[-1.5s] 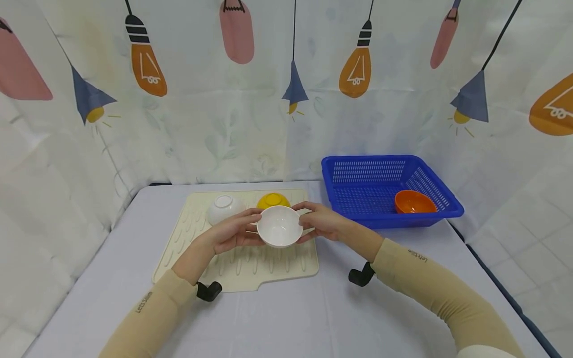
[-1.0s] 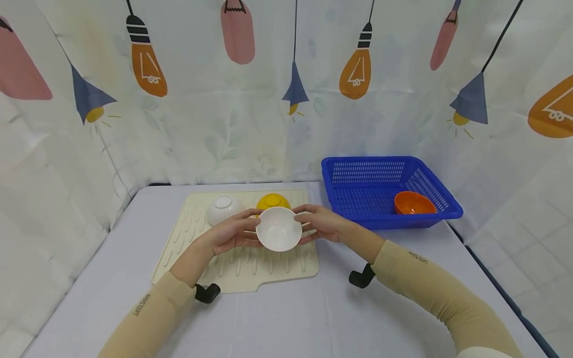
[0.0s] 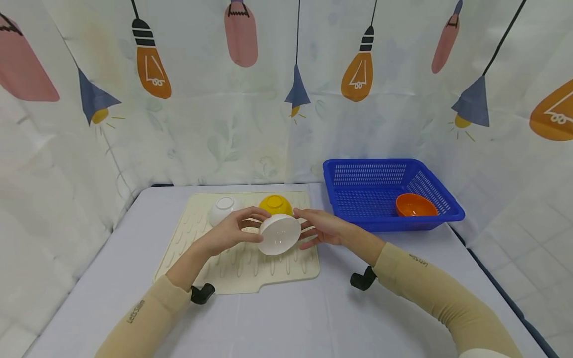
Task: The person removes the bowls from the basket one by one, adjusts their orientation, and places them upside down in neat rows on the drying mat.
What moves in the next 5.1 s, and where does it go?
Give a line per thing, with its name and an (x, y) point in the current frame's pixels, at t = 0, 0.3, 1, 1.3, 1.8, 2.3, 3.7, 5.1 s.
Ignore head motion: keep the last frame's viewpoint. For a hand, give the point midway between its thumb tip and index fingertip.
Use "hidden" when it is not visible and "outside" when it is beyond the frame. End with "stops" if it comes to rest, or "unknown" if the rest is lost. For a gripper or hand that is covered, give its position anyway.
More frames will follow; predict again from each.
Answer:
left hand: (257, 230) (259, 231) (265, 237) (265, 242) (262, 245) (264, 246) (273, 238) (269, 236)
right hand: (284, 216) (284, 216) (284, 214) (285, 214) (285, 218) (282, 219) (281, 226) (281, 229)

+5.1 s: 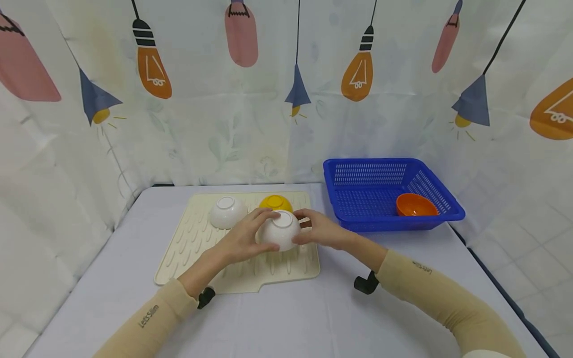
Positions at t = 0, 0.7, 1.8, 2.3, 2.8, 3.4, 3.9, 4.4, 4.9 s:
white bowl: (280, 231) (280, 229) (262, 235) (244, 236) (228, 240) (218, 245) stops
left hand: (269, 235) (269, 235) (248, 241) (228, 242) (212, 246) (202, 250) (199, 251) (198, 248) (195, 226)
right hand: (281, 229) (280, 227) (257, 237) (238, 238) (221, 243) (211, 246) (210, 248) (212, 246) (218, 244)

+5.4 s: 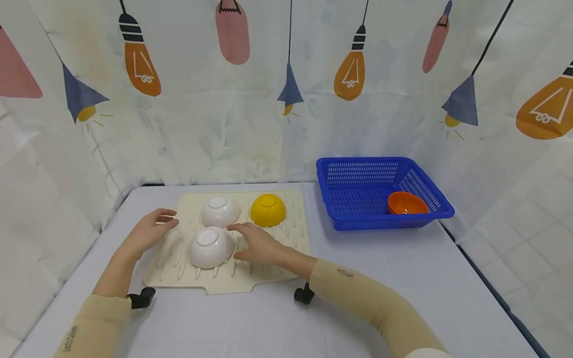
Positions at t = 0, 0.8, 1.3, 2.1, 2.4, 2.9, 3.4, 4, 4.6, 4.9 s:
left hand: (164, 217) (153, 216) (154, 221) (154, 230) stops
right hand: (219, 244) (236, 242) (248, 238) (270, 227) (279, 222) (305, 205) (337, 189) (371, 186) (392, 176) (395, 177)

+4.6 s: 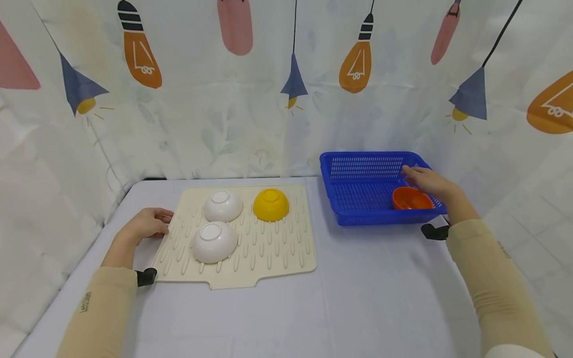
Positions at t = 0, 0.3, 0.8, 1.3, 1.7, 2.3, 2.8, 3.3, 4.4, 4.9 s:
orange bowl: (413, 200) (413, 200) (408, 199) (393, 201) (390, 200) (387, 200) (388, 198) (389, 189) (358, 170) (339, 180)
right hand: (398, 171) (401, 173) (404, 176) (396, 185) (394, 194) (392, 197) (394, 194) (394, 181) (362, 162) (342, 173)

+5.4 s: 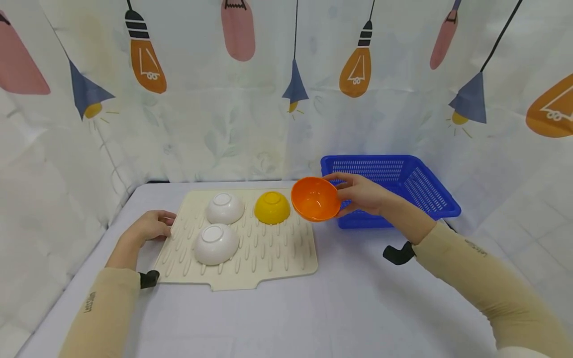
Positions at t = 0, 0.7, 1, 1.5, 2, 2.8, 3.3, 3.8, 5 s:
orange bowl: (316, 199) (299, 215) (298, 217) (294, 216) (292, 217) (290, 218) (287, 222) (284, 223) (285, 226)
left hand: (159, 229) (159, 228) (162, 223) (172, 210) (193, 198) (237, 204) (255, 214) (257, 216) (260, 216)
right hand: (317, 191) (303, 207) (301, 209) (298, 209) (297, 210) (294, 212) (291, 215) (288, 216) (288, 210)

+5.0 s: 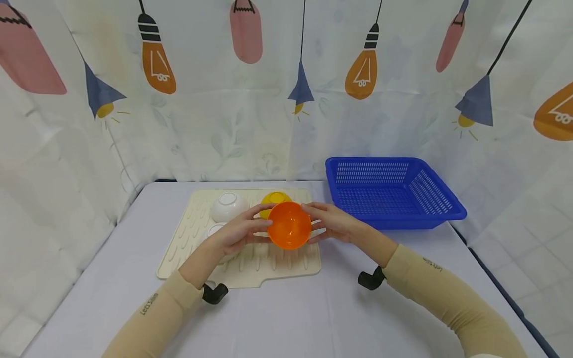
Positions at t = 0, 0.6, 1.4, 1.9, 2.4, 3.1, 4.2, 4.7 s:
left hand: (265, 215) (266, 224) (270, 241) (271, 243) (272, 243) (276, 245) (277, 238) (275, 236)
right hand: (292, 210) (294, 209) (292, 213) (289, 213) (286, 217) (286, 220) (288, 219) (287, 225)

